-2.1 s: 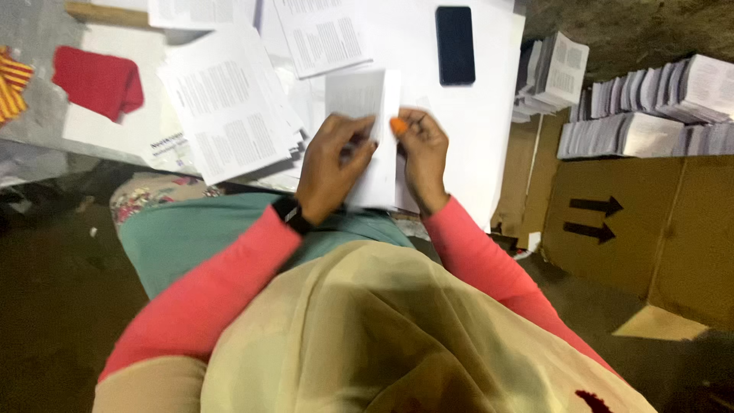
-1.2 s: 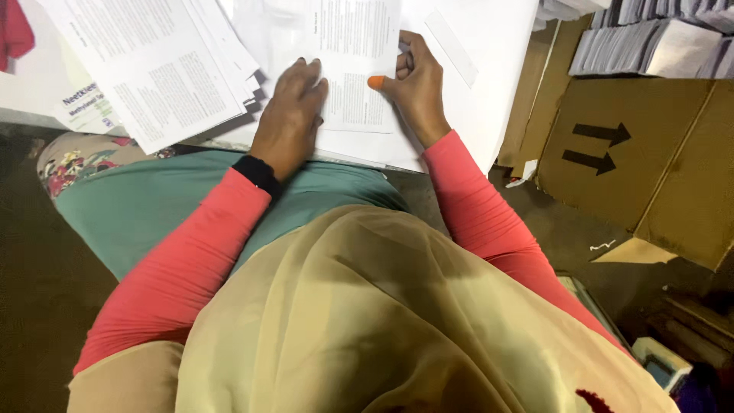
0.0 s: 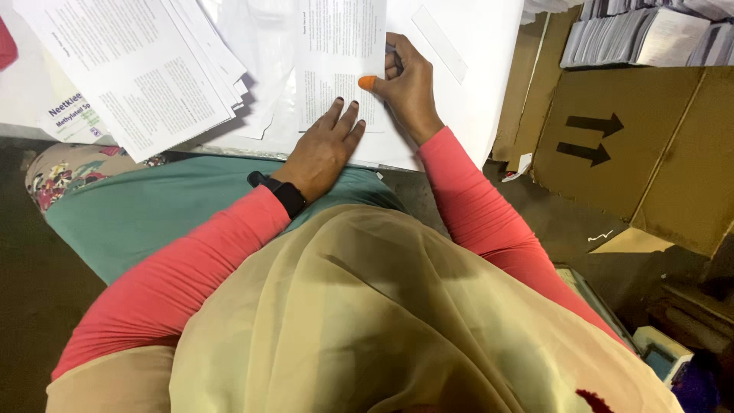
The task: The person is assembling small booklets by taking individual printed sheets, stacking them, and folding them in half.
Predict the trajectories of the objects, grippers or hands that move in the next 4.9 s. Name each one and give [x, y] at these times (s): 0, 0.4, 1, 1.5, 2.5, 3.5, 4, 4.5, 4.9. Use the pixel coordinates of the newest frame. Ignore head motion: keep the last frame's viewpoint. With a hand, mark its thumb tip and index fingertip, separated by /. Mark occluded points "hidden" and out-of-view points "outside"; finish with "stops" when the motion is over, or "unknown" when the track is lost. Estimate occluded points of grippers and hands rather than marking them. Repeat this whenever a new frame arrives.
clear plastic ruler: [439, 44] [439, 44] [439, 44] [439, 44] [439, 44] [435, 28] [374, 63] [309, 101] [301, 39]
left hand: [342, 142]/[361, 122] [354, 150]/[368, 121] [355, 152]/[363, 133] [356, 157]/[362, 146] [352, 155]/[358, 147] [347, 149]/[369, 124] [348, 153]/[369, 123] [356, 153]/[358, 147] [357, 146]/[371, 123]
right hand: [357, 83]/[371, 43] [353, 91]/[362, 29] [298, 136]/[296, 93] [299, 93]/[294, 42] [304, 108]/[295, 72] [423, 26]/[446, 7] [343, 70]/[349, 54] [295, 112]/[297, 103] [289, 47]/[294, 38]

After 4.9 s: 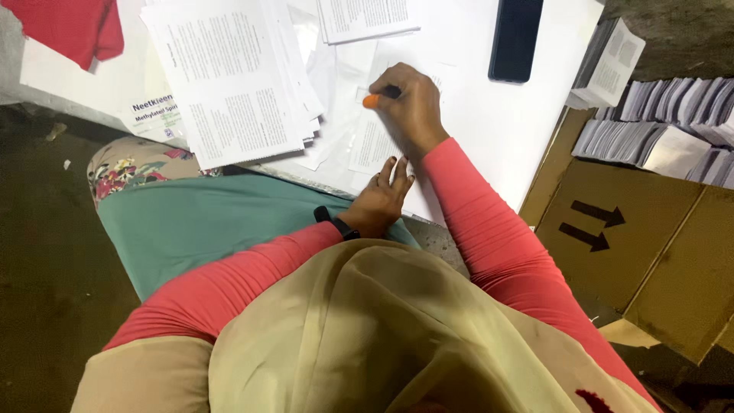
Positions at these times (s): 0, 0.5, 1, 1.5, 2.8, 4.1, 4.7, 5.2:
folded printed sheet: [396, 115] [391, 111] [404, 110] [394, 113] [306, 70] [243, 76] stops
folded printed sheet: hidden hidden hidden hidden hidden [403, 137] [398, 200] [392, 212]
clear plastic ruler: [381, 99] [407, 37] [388, 135] [401, 52] hidden [500, 122] stops
left hand: [394, 193]/[411, 175] [397, 193]/[412, 176] [397, 193]/[413, 172] [395, 194]/[412, 175] [263, 86]/[255, 79] [369, 176]/[376, 153] [373, 215]/[374, 192] [417, 260]/[416, 230]
right hand: [365, 101]/[373, 95] [388, 36]/[402, 41] [366, 138]/[370, 129] [378, 57]/[387, 50] [456, 53]/[474, 47] [436, 183]/[449, 174] [440, 203]/[440, 190] [418, 227]/[409, 217]

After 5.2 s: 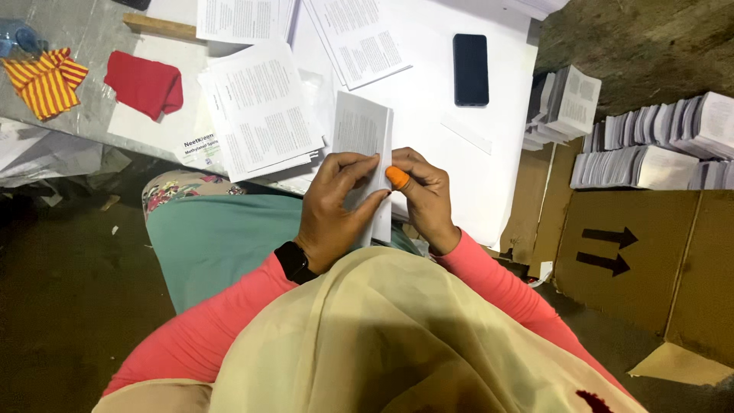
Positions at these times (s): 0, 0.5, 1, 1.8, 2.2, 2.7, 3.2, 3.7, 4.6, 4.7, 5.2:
folded printed sheet: [362, 155] [379, 174] [379, 178] [388, 132] [382, 136] stops
left hand: [385, 189]/[377, 158] [363, 181]/[372, 157] [363, 178]/[371, 156] [357, 183]/[361, 152] [351, 188]/[359, 160] [358, 187]/[378, 170] [359, 194]/[382, 175] [363, 197]/[385, 179] [378, 205]/[386, 193] [377, 206]/[384, 197] [377, 204]/[388, 189]
right hand: [385, 170]/[379, 166] [387, 167]/[383, 164] [383, 167]/[382, 164] [426, 129]/[433, 122] [409, 133]/[417, 130] [395, 155]/[413, 137] [394, 155]/[409, 138] [395, 154]/[408, 137] [346, 169]/[344, 152] [350, 166]/[344, 148] [361, 131]/[355, 103]

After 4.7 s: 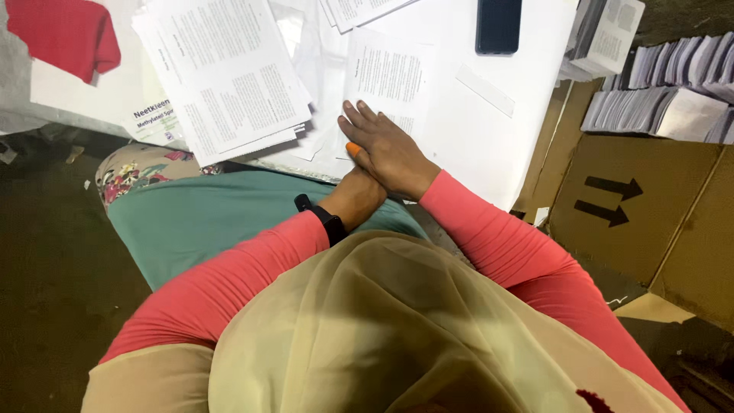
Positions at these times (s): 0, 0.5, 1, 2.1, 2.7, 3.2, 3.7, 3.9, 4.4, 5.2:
folded printed sheet: [387, 98] [385, 100] [385, 100] [381, 104] [382, 104] [381, 100] [373, 102] [374, 107] [390, 109] [369, 109]
clear plastic ruler: [485, 91] [485, 91] [485, 91] [478, 84] [359, 135] [364, 89] [375, 31] [382, 34] hidden hidden
left hand: [377, 182]/[385, 171] [377, 181]/[390, 163] [379, 185]/[394, 161] [375, 182]/[391, 161] [367, 189]/[386, 170] [361, 196]/[390, 159] [358, 192]/[391, 159] [369, 183]/[392, 160] [361, 140]/[341, 116] [353, 139]/[348, 119]
right hand: [345, 148]/[338, 121] [357, 96]/[349, 58] [363, 89]/[350, 53] [457, 83]/[471, 72] [344, 143]/[347, 134] [348, 94]/[353, 87] [360, 36]/[366, 35] [361, 42]/[373, 39] [430, 119]/[441, 111] [446, 111]/[462, 92]

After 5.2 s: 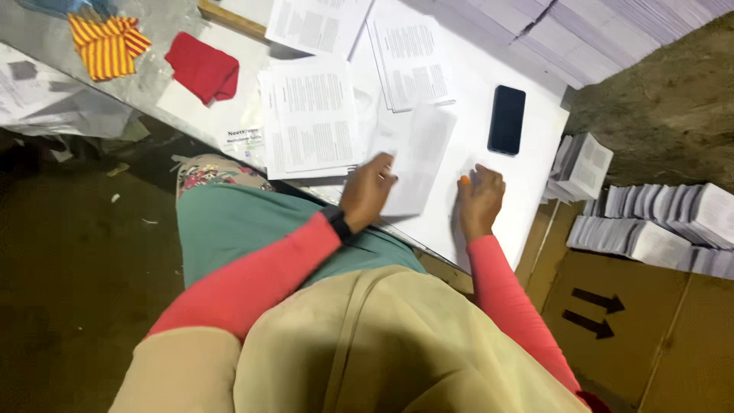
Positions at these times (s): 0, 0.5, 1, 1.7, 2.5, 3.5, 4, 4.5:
folded printed sheet: [411, 158] [304, 121] [312, 132] [347, 87] hidden hidden hidden hidden
thick stack of folded printed sheets: [311, 120] [304, 125] [311, 136] [346, 76] [333, 123] [338, 133] [334, 146] [336, 153]
left hand: [394, 178]/[393, 163] [285, 137]/[261, 135] [320, 134]/[298, 132] [338, 133]/[308, 91] [330, 163]/[281, 85] [336, 155]/[301, 122] [310, 172]/[291, 147] [287, 163]/[283, 144]
right hand: [462, 180]/[475, 169] [330, 129]/[353, 117] [337, 139]/[353, 135] [359, 126]/[397, 70] [346, 166]/[375, 103] [335, 159]/[360, 127] [340, 164]/[333, 122] [336, 168]/[342, 136]

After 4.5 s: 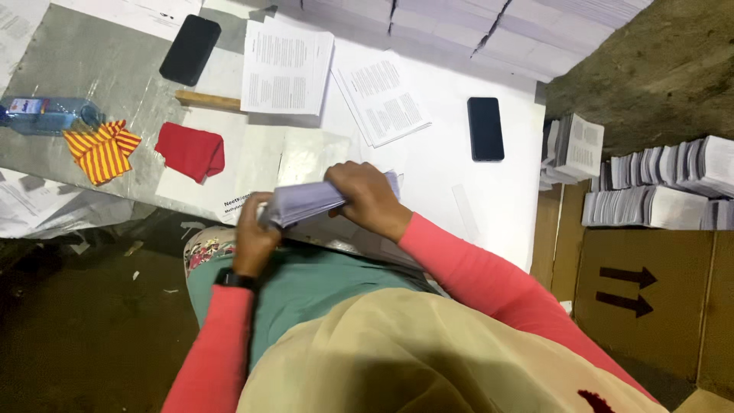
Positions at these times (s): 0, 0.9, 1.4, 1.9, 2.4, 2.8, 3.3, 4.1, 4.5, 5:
thick stack of folded printed sheets: [327, 197] [286, 161] [263, 177] stops
thin stack of printed sheets: [382, 99] [382, 99] [371, 92] [375, 93] [392, 177] [401, 216] [408, 239] [386, 234] [381, 233] [380, 235]
left hand: [283, 217]/[276, 201] [297, 187]/[268, 169] [263, 171]/[244, 166] [248, 174]/[198, 154] [371, 190]/[355, 161] [377, 220]/[369, 210] [379, 235]/[370, 234] [356, 229]/[349, 234] [350, 235]/[347, 234] [354, 237]/[346, 223]
right hand: [329, 214]/[328, 184] [298, 197]/[320, 162] [395, 109]/[418, 93] [387, 120]/[404, 110] [391, 210]/[407, 188] [392, 224]/[413, 211] [400, 232]/[410, 228] [400, 244]/[415, 227] [413, 228]/[423, 223] [416, 198]/[423, 202]

